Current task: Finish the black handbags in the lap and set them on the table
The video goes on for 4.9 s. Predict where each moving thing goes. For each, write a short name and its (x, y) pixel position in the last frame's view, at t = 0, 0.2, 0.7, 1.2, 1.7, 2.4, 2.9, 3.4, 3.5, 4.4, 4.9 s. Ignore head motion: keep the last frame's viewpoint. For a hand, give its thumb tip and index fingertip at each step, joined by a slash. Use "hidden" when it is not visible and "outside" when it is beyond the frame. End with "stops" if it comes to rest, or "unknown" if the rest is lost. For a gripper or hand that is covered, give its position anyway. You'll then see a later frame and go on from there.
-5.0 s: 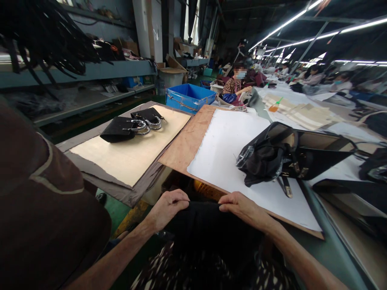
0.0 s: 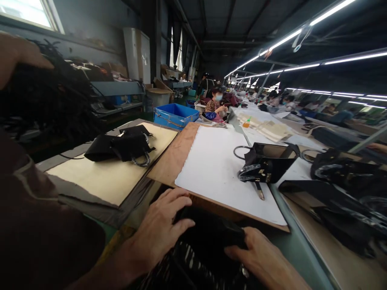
black handbag with soft black lining: (209, 238) (209, 236) (207, 231) (207, 232) (217, 237) (213, 239) (209, 238) (204, 235) (203, 234) (202, 229) (201, 227)
left hand: (187, 221)/(191, 211) (186, 220)/(191, 206) (188, 210)/(186, 211) (187, 216)/(192, 211) (207, 222)/(210, 216) (204, 220)/(211, 219) (201, 217)/(204, 227) (200, 212)/(200, 217) (197, 210)/(197, 216) (192, 201)/(199, 196) (195, 199)/(199, 199)
right hand: (233, 250)/(238, 256) (231, 244)/(236, 251) (224, 244)/(231, 249) (228, 242)/(235, 240) (229, 246)/(234, 248) (221, 223)/(218, 225) (217, 227)/(217, 209) (213, 212)/(210, 214) (214, 211)/(212, 215) (218, 214)/(216, 210) (220, 213)/(217, 210)

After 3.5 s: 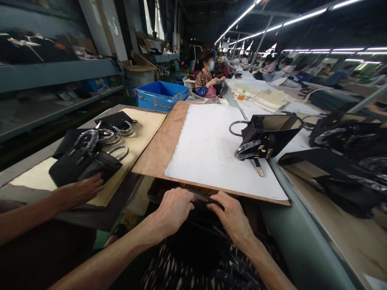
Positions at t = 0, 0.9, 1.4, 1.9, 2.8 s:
black handbag with soft black lining: (198, 234) (198, 226) (197, 224) (198, 226) (197, 227)
left hand: (190, 205)/(191, 211) (184, 195)/(193, 186) (189, 191)/(193, 189) (189, 191)/(192, 192) (190, 193)/(193, 196)
right hand: (211, 203)/(209, 207) (216, 205)/(213, 198) (218, 203)/(215, 199) (219, 202)/(214, 201) (206, 198)/(205, 199)

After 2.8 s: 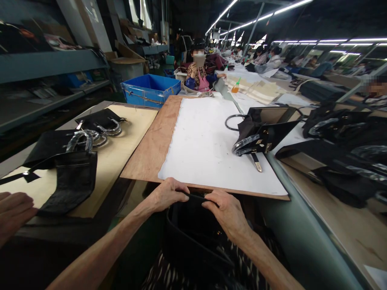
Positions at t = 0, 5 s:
black handbag with soft black lining: (197, 238) (215, 260)
left hand: (186, 199)/(190, 202) (90, 189)/(89, 200)
right hand: (205, 202)/(203, 203) (233, 225)/(239, 236)

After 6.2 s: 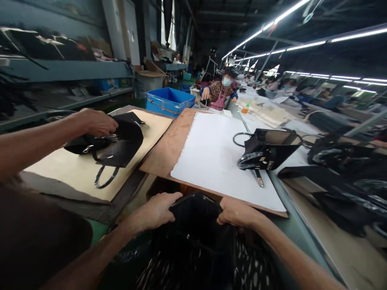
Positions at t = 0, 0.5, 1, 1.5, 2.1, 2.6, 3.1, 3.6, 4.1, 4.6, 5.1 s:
black handbag with soft black lining: (197, 234) (201, 241) (202, 239) (198, 234) (198, 232) (196, 235) (198, 228) (200, 228) (210, 226) (211, 224) (208, 223)
left hand: (172, 216)/(184, 198) (203, 205)/(207, 200) (202, 199)/(202, 203) (199, 197)/(199, 199) (200, 196)/(207, 193) (201, 195)/(207, 194) (192, 206)/(192, 194) (184, 202)/(190, 200) (200, 197)/(203, 199) (203, 193)/(203, 196) (202, 196)/(202, 199)
right hand: (223, 222)/(228, 222) (225, 221)/(227, 221) (215, 208)/(209, 201) (211, 196)/(208, 201) (209, 197)/(205, 198) (209, 193)/(206, 198) (208, 193)/(207, 199) (215, 193)/(215, 198) (226, 197)/(228, 203) (220, 202)/(220, 198) (216, 195)/(215, 196)

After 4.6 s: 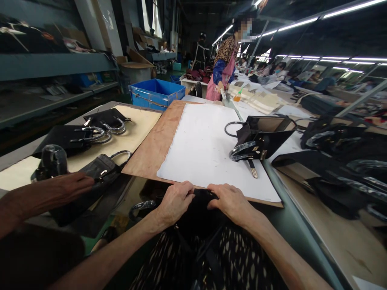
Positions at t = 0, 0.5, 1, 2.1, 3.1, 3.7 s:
black handbag with soft black lining: (201, 230) (198, 228) (195, 225) (193, 222) (197, 230) (193, 228)
left hand: (192, 194)/(191, 198) (191, 199)/(190, 202) (189, 194)/(187, 195) (191, 192)/(194, 192) (181, 196)/(184, 196) (179, 202)/(184, 195)
right hand: (211, 203)/(211, 198) (207, 194)/(206, 196) (202, 192)/(203, 196) (199, 190)/(196, 194) (208, 196)/(210, 205) (193, 194)/(195, 203)

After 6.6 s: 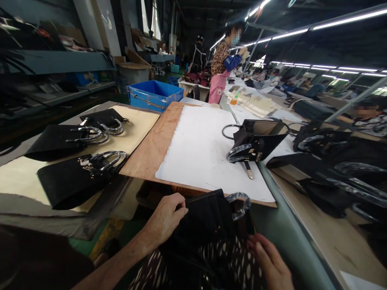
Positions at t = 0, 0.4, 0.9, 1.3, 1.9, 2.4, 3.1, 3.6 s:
black handbag with soft black lining: (201, 227) (207, 232) (201, 235) (199, 235) (195, 241) (218, 241) (198, 253) (203, 250)
left hand: (186, 210)/(183, 215) (188, 212)/(186, 217) (186, 213)/(183, 216) (185, 212)/(183, 215) (187, 214)/(186, 218) (197, 210)/(191, 179) (169, 212)/(179, 214) (176, 208)/(182, 212)
right hand: (259, 240)/(258, 231) (219, 204)/(214, 195) (217, 205)/(215, 209) (217, 205)/(216, 211) (203, 209)/(206, 215) (222, 193)/(229, 198) (213, 216)/(215, 219) (228, 233)/(227, 227)

